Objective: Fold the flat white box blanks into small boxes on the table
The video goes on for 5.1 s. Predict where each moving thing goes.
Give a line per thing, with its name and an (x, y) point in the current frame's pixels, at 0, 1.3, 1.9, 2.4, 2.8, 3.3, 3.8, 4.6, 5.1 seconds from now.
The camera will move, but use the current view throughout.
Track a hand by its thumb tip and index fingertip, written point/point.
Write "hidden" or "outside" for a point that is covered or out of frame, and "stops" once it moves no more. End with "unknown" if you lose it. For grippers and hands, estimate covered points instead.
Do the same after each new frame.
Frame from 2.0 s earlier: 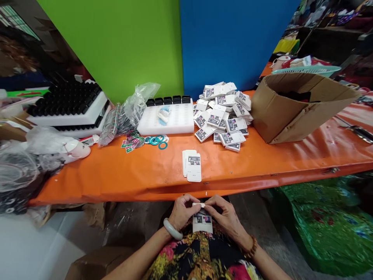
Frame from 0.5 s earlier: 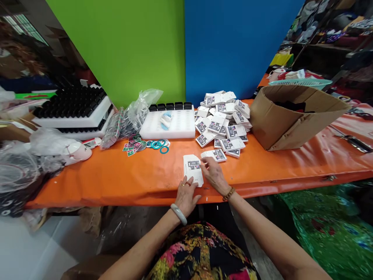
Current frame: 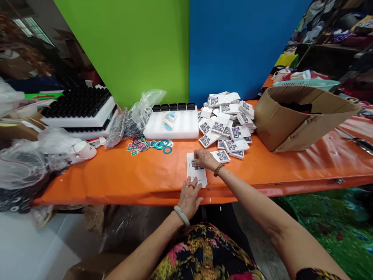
small white printed box: (199, 170) (207, 188) (203, 193) (209, 216) (209, 219) (209, 224) (209, 225) (232, 143) (228, 136)
left hand: (199, 197)/(203, 186) (205, 186)/(207, 181) (202, 186)/(197, 178) (207, 213)/(206, 202) (207, 205)/(203, 201) (208, 209)/(206, 209) (209, 210)/(206, 212) (198, 187)/(199, 182) (197, 196)/(202, 188)
right hand: (196, 162)/(196, 160) (206, 185)/(208, 176) (209, 193)/(210, 186) (215, 214)/(215, 210) (213, 208)/(214, 200) (214, 211)/(211, 214) (214, 209)/(214, 215) (228, 154)/(232, 152) (199, 166)/(198, 162)

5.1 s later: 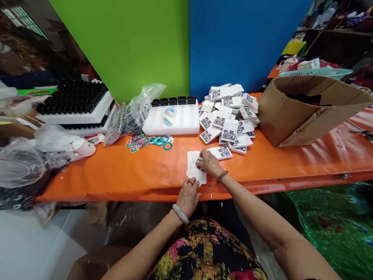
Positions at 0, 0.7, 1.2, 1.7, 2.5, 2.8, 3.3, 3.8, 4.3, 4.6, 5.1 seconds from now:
small white printed box: (198, 170) (206, 181) (208, 187) (205, 190) (212, 217) (213, 220) (214, 221) (213, 225) (222, 130) (216, 138) (216, 138)
small white printed box: hidden (206, 165) (206, 165) (206, 165) (206, 165) (206, 165) (206, 165) (206, 165) (206, 165) (200, 168) (199, 168)
left hand: (198, 193)/(203, 185) (202, 176)/(202, 167) (207, 179)/(208, 179) (204, 184)/(198, 174) (209, 203)/(207, 200) (210, 201)/(208, 203) (212, 203)/(208, 203) (212, 211)/(207, 212) (198, 182)/(198, 175) (200, 190)/(202, 181) (197, 185)/(198, 174)
right hand: (200, 163)/(200, 159) (207, 171)/(214, 171) (213, 174)/(215, 169) (211, 192)/(212, 183) (215, 204)/(217, 202) (214, 205)/(215, 207) (215, 205)/(216, 208) (212, 212)/(212, 214) (231, 139)/(239, 134) (200, 159)/(199, 156) (198, 158)/(198, 157)

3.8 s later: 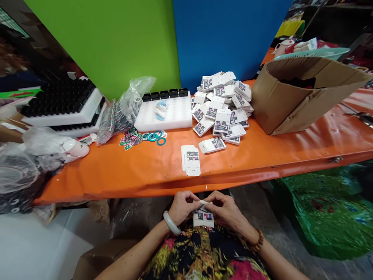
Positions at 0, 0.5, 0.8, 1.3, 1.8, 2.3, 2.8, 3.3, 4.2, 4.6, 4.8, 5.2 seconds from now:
small white printed box: (203, 215) (210, 122) (204, 130) stops
small white printed box: (192, 162) (192, 162) (192, 161) (191, 161) (194, 172) (200, 188) (192, 177) (200, 194) (205, 210) (206, 210) (207, 211) (205, 215)
left hand: (204, 202)/(200, 203) (191, 175)/(190, 168) (194, 183)/(195, 173) (190, 178)/(191, 167) (187, 166)/(190, 161) (199, 179)/(199, 169) (189, 171)/(192, 170) (197, 186)/(194, 175) (205, 194)/(204, 194) (206, 194)/(204, 195) (206, 195)/(204, 197) (207, 203)/(203, 204)
right hand: (204, 203)/(204, 205) (221, 130)/(229, 124) (192, 152)/(191, 150) (191, 151)/(190, 151) (196, 165)/(199, 165) (198, 172)/(204, 174) (198, 174)/(202, 164) (206, 192)/(208, 177) (208, 195)/(209, 196) (209, 197)/(209, 198) (210, 195)/(212, 200) (207, 205)/(207, 206)

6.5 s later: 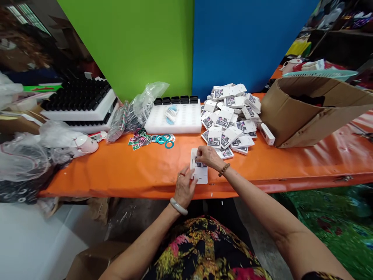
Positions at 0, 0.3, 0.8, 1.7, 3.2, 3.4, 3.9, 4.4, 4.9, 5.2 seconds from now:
small white printed box: (199, 166) (199, 174) (209, 187) (206, 190) (213, 215) (213, 216) (214, 223) (216, 226) (260, 131) (260, 139)
left hand: (195, 178)/(195, 169) (191, 168)/(193, 162) (206, 182)/(203, 170) (201, 184)/(195, 172) (212, 201)/(208, 200) (212, 204)/(208, 204) (212, 215)/(209, 209) (212, 209)/(210, 208) (191, 165)/(187, 158) (192, 165)/(187, 158)
right hand: (200, 157)/(199, 156) (201, 165)/(202, 164) (204, 178)/(207, 179) (209, 190)/(211, 177) (214, 201)/(213, 203) (215, 203)/(213, 205) (216, 209)/(214, 212) (219, 213)/(218, 212) (253, 153)/(256, 149) (250, 160)/(250, 159)

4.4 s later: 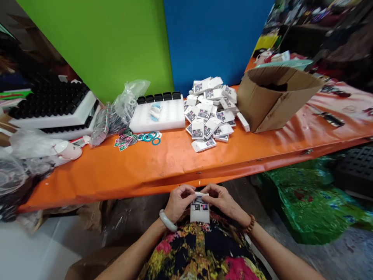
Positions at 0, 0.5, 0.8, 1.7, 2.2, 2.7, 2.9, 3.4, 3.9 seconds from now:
small white printed box: (200, 208) (235, 120) (237, 127) stops
left hand: (196, 194)/(194, 194) (178, 159)/(173, 153) (178, 159)/(173, 153) (180, 159)/(175, 153) (180, 159)/(176, 153) (180, 159)/(176, 153) (180, 159)/(175, 153) (176, 158)/(172, 154) (174, 157)/(171, 152)
right hand: (202, 196)/(202, 196) (230, 140)/(233, 136) (229, 147)/(230, 146) (232, 147)/(233, 145) (232, 146)/(233, 145) (232, 147)/(233, 145) (231, 146)/(232, 144) (229, 145)/(230, 141) (277, 115)/(273, 122)

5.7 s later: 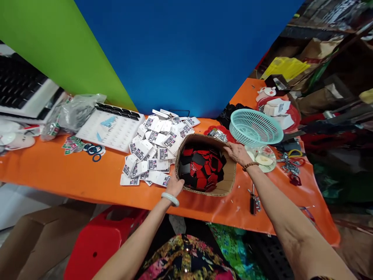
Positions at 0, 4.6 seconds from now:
open brown cardboard carton: (205, 165) (160, 158)
left hand: (184, 178)/(178, 167) (97, 182)/(91, 176)
right hand: (224, 147)/(224, 147) (126, 178)/(133, 172)

